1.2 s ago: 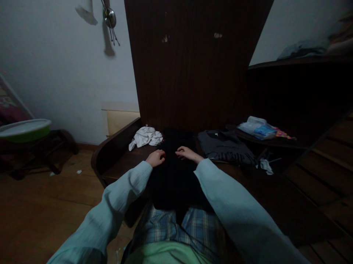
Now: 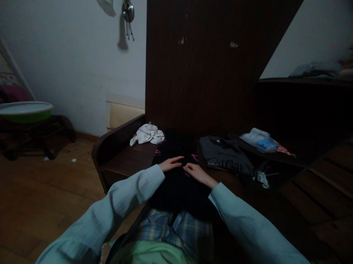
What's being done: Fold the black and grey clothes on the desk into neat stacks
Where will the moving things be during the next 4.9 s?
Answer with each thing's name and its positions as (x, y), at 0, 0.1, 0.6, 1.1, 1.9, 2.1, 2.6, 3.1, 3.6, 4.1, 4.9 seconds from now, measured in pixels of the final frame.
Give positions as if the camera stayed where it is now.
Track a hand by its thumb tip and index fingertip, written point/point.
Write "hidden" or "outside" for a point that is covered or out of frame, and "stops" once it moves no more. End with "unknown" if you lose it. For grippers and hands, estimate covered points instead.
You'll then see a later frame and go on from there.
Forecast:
black T-shirt with pink lettering: (179, 173) (179, 174) (179, 173) (178, 173) (179, 172) (179, 172) (178, 182) (177, 179) (177, 177) stops
left hand: (182, 165)/(184, 160) (183, 167)/(185, 168) (181, 166)/(183, 168) (181, 166)/(183, 167) (181, 167)/(182, 168) (180, 169)/(182, 169) (178, 178)/(181, 177) (176, 179)/(180, 174) (172, 164)/(176, 162) (165, 155)/(167, 152) (170, 154)/(174, 152)
right hand: (183, 168)/(186, 173) (185, 174)/(190, 179) (184, 195)/(184, 191) (192, 197)/(188, 195) (206, 201)/(201, 192) (205, 197)/(203, 195) (209, 214)/(207, 218) (178, 166)/(176, 159) stops

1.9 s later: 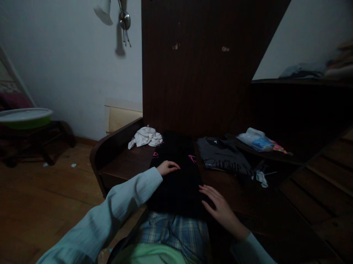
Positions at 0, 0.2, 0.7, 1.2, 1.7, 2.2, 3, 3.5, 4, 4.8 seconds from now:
black T-shirt with pink lettering: (176, 173) (176, 173) (175, 184) (175, 181) stops
left hand: (178, 169)/(180, 169) (177, 170)/(179, 171) (176, 179)/(178, 179) (173, 181)/(178, 175) (169, 166)/(173, 164) (163, 157)/(165, 154) (168, 155)/(171, 153) (174, 153)/(176, 150) (174, 155)/(174, 156) (177, 156)/(178, 155)
right hand: (203, 201)/(198, 193) (202, 198)/(201, 196) (206, 214)/(204, 218) (175, 168)/(174, 161) (175, 166)/(172, 159) (175, 166)/(172, 161) (175, 167)/(172, 162) (177, 166)/(175, 160) (174, 167)/(173, 164) (172, 169)/(172, 164)

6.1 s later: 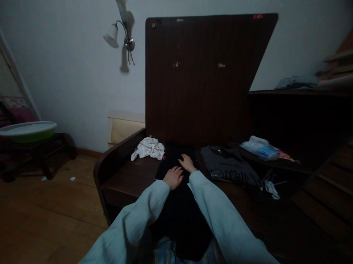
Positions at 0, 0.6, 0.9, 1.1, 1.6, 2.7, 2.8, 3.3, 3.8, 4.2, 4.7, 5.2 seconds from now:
black T-shirt with pink lettering: (179, 197) (180, 197) (182, 196) (182, 196) (183, 194) (183, 192) (184, 192) (183, 195) (182, 208) (185, 217) (185, 176) (185, 176)
left hand: (183, 176)/(184, 172) (183, 177)/(183, 171) (184, 177)/(184, 171) (188, 180)/(184, 171) (188, 171)/(185, 165) (173, 186)/(175, 180) (161, 193)/(164, 193) (154, 218)/(155, 213) (152, 251)/(153, 256) (148, 242)/(159, 240) (164, 165)/(171, 168) (157, 183)/(155, 181)
right hand: (179, 159)/(181, 156) (176, 163)/(176, 159) (184, 192)/(183, 178) (191, 200)/(188, 185) (192, 186)/(189, 175) (193, 200)/(187, 193) (210, 206)/(203, 204) (216, 244)/(210, 232) outside/(213, 252) (240, 255)/(228, 248) (208, 172)/(205, 175) (221, 199)/(221, 203)

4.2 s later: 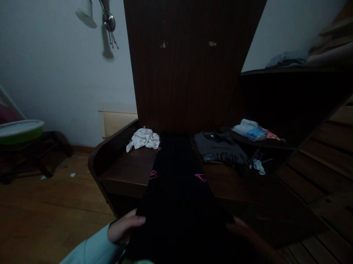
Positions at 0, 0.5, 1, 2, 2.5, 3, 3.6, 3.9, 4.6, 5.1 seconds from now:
black T-shirt with pink lettering: (178, 197) (179, 162) (178, 162) (178, 161) (178, 162) (178, 165) (180, 176) (180, 176) (177, 176) (177, 176)
left hand: (145, 220)/(154, 217) (158, 154)/(165, 156) (151, 171)/(150, 169) (149, 179)/(151, 174) (149, 180)/(151, 178) (150, 184)/(152, 185) (148, 198)/(150, 199) (145, 181)/(149, 181) (162, 148)/(160, 149) (160, 148)/(159, 149)
right hand: (225, 221)/(216, 217) (200, 157)/(197, 159) (211, 179)/(212, 182) (207, 181)/(210, 184) (208, 183)/(208, 180) (209, 189)/(211, 189) (217, 209)/(216, 209) (218, 190)/(218, 193) (189, 150)/(190, 146) (192, 151)/(188, 148)

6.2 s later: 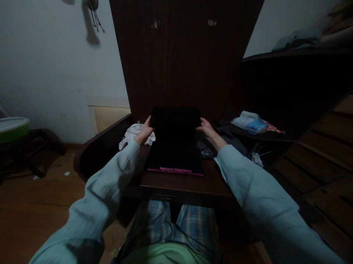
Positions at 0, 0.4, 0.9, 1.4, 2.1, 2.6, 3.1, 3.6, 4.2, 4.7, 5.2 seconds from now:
black T-shirt with pink lettering: (175, 143) (175, 155) (176, 156) (175, 156) (176, 156) (177, 157) (175, 157) (176, 156) (175, 167) stops
left hand: (156, 130)/(155, 116) (152, 156)/(162, 152) (151, 164)/(159, 155) (152, 161)/(155, 157) (148, 159)/(154, 158) (153, 162)/(154, 151) (154, 162)/(154, 154) (153, 161)/(149, 159) (149, 151)/(148, 156) (155, 149)/(152, 146) unknown
right hand: (195, 129)/(194, 119) (200, 158)/(190, 154) (201, 158)/(195, 152) (198, 167)/(192, 157) (204, 166)/(197, 157) (198, 163)/(199, 155) (198, 166)/(195, 163) (199, 166)/(198, 159) (202, 155)/(204, 157) (198, 149)/(193, 146) (192, 151)/(189, 146)

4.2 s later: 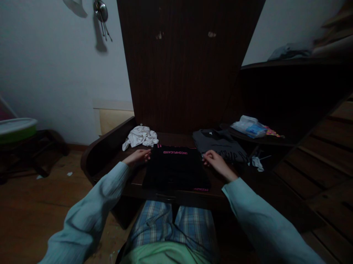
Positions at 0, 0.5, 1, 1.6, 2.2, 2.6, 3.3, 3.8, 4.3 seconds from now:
left hand: (152, 151)/(150, 156) (157, 150)/(154, 147) unknown
right hand: (202, 156)/(204, 158) (199, 151)/(194, 148) (193, 152)/(190, 148) (191, 151)/(189, 150) stops

